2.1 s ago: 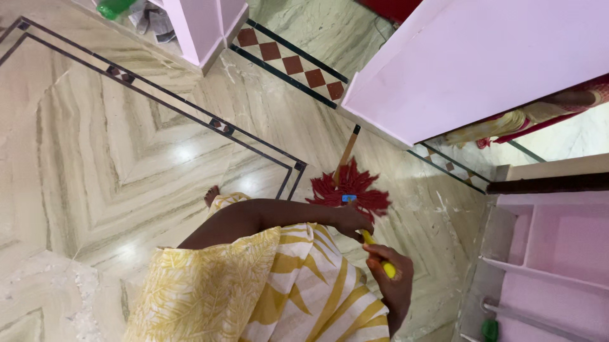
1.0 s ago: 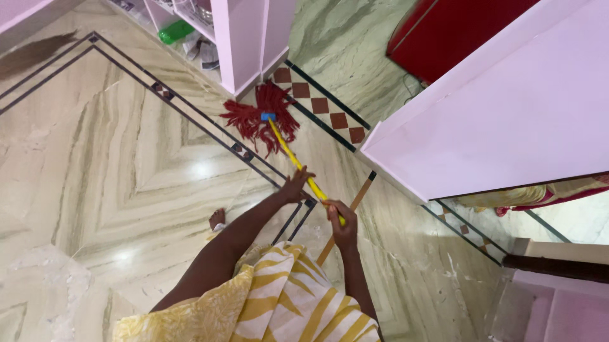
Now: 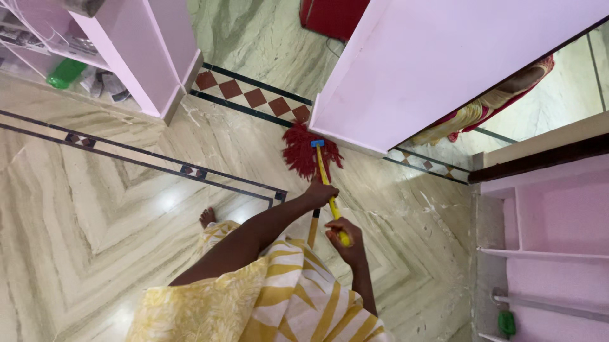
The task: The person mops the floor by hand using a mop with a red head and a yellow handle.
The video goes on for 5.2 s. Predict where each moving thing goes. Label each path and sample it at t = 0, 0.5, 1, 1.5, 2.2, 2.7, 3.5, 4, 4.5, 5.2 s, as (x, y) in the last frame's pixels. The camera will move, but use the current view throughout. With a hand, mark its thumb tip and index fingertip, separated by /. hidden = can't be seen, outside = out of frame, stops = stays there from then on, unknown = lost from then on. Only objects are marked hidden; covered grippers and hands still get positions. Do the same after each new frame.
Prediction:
red string mop with yellow handle: (322, 168) (275, 177) (165, 129) (203, 104) (224, 93) (190, 78) (249, 157) (237, 190) (301, 222) (173, 208)
left hand: (335, 202)/(339, 198) (315, 219)/(317, 209) (223, 162)/(219, 158) (266, 141)/(265, 132) (258, 143)/(259, 137) (238, 133)/(237, 126) (290, 191)/(289, 184) (281, 224)/(282, 221) (315, 269)/(323, 256) (250, 249)/(249, 241)
right hand: (335, 230)/(336, 226) (346, 246)/(346, 240) (216, 194)/(214, 193) (264, 147)/(261, 151) (240, 150)/(238, 153) (235, 141)/(232, 149) (318, 197)/(307, 203) (317, 259)/(308, 263) (324, 307)/(317, 303) (285, 275)/(277, 269)

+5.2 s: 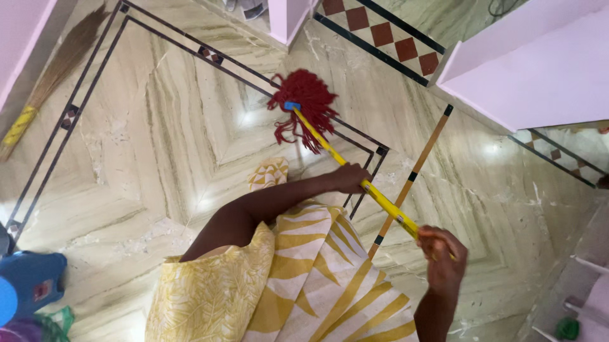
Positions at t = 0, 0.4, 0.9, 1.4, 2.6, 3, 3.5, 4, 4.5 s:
red string mop with yellow handle: (319, 139) (260, 90) (362, 165) (447, 221) (236, 89) (315, 167) (430, 216) (393, 172) (275, 81)
left hand: (366, 195)/(365, 186) (322, 137)/(315, 110) (386, 237)/(404, 222) (431, 263)/(446, 252) (286, 142)/(284, 118) (363, 218)/(378, 212) (413, 254)/(421, 251) (395, 231)/(403, 227) (321, 134)/(320, 102)
right hand: (440, 241)/(425, 230) (354, 151)/(347, 153) (471, 298)/(459, 287) (456, 311)/(467, 289) (306, 164)/(301, 161) (442, 278)/(440, 279) (404, 282)/(401, 266) (440, 326)/(453, 313) (364, 147)/(364, 146)

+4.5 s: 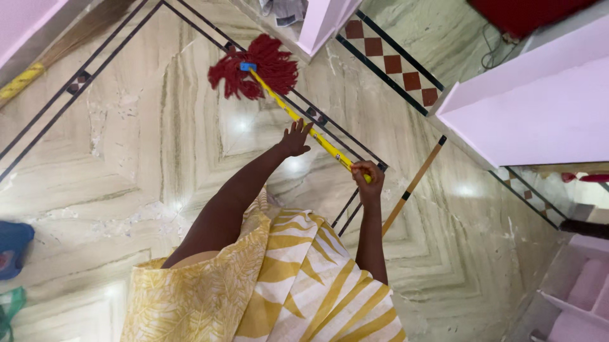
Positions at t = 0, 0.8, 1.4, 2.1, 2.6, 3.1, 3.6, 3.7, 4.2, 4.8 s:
red string mop with yellow handle: (273, 95) (389, 206) (414, 233) (389, 171) (328, 157) (286, 88) (283, 63) (291, 64) (321, 15) (390, 58)
left hand: (312, 150)/(315, 119) (379, 249)/(400, 240) (410, 282)/(411, 275) (383, 231)/(394, 222) (363, 182)/(361, 164) (326, 122)/(328, 103) (327, 119)/(320, 111) (338, 117)/(338, 104) (325, 77)/(333, 63) (398, 116)/(403, 81)
right hand: (353, 169)/(353, 169) (459, 310)/(445, 290) outside/(499, 335) (464, 325)/(431, 304) (433, 251)/(406, 228) (328, 157)/(332, 159) (316, 147)/(319, 140) (339, 134)/(344, 131) (292, 117)/(296, 115) (399, 121)/(402, 124)

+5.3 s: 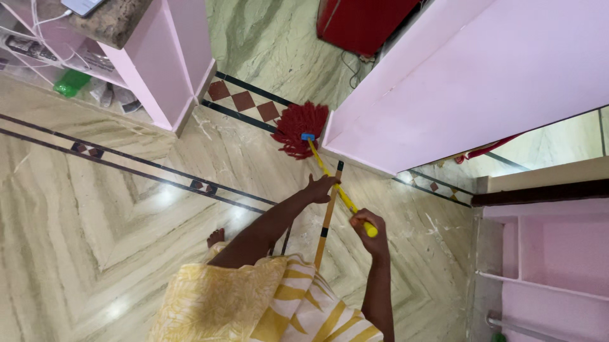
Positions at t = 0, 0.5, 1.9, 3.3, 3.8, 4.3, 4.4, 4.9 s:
red string mop with yellow handle: (319, 161) (262, 183) (278, 189) (347, 240) (233, 225) (157, 199) (178, 205) (322, 234)
left hand: (329, 199)/(340, 181) (301, 210)/(305, 193) (318, 239)/(330, 225) (357, 278)/(368, 260) (289, 263)/(294, 252) (229, 215)/(230, 205) (249, 229)/(252, 217) (345, 284)/(357, 268)
right hand: (352, 221)/(355, 221) (359, 230)/(359, 214) (370, 292)/(370, 287) (346, 311)/(345, 298) outside/(334, 333) (262, 259)/(261, 258) (281, 278)/(276, 276) outside/(374, 332)

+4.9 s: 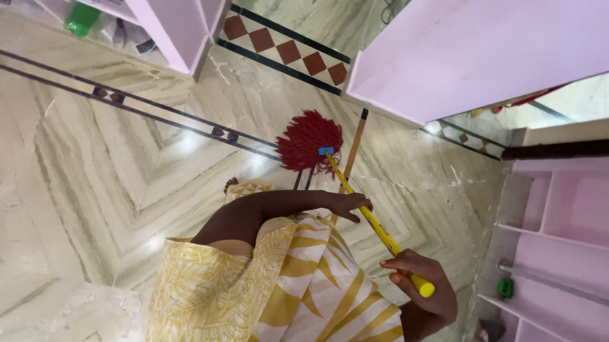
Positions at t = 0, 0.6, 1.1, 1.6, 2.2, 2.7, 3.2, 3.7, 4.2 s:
red string mop with yellow handle: (340, 175) (302, 152) (219, 82) (227, 63) (262, 24) (343, 76) (284, 98) (294, 112) (380, 147)
left hand: (359, 224)/(372, 211) (334, 201)/(337, 194) (272, 132)/(268, 118) (278, 105)/(277, 94) (304, 92)/(300, 63) (345, 128)/(356, 111) (315, 151)/(322, 132) (318, 166)/(321, 145) (375, 191)/(382, 182)
right hand: (393, 275)/(385, 262) (380, 274)/(380, 259) (284, 167)/(283, 160) (291, 140)/(287, 134) (306, 92)/(301, 86) (354, 137)/(353, 125) (372, 195)/(372, 184) (359, 200)/(357, 197) (361, 223)/(363, 216)

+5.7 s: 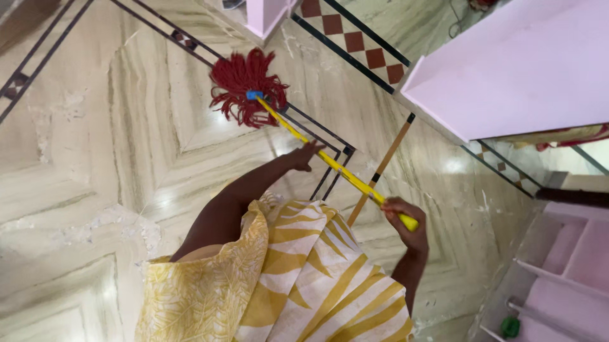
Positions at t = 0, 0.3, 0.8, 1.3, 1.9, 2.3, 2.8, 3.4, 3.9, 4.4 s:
red string mop with yellow handle: (285, 123) (358, 181) (379, 196) (230, 134) (179, 97) (257, 137) (213, 89) (218, 62) (252, 89) (192, 49)
left hand: (312, 173)/(330, 143) (354, 232)/(391, 215) (371, 221)/(392, 227) (278, 156)/(295, 146) (265, 146)/(265, 120) (305, 174)/(314, 162) (271, 120)/(275, 111) (283, 104)/(287, 88) (302, 124)/(309, 115) (264, 89)/(273, 78)
right hand: (387, 212)/(385, 209) (427, 313)/(425, 303) (401, 302)/(400, 289) (342, 210)/(341, 200) (259, 179)/(252, 175) (280, 214)/(270, 205) (259, 156)/(254, 152) (285, 124)/(275, 118) (295, 142)/(290, 129) (261, 107)/(254, 97)

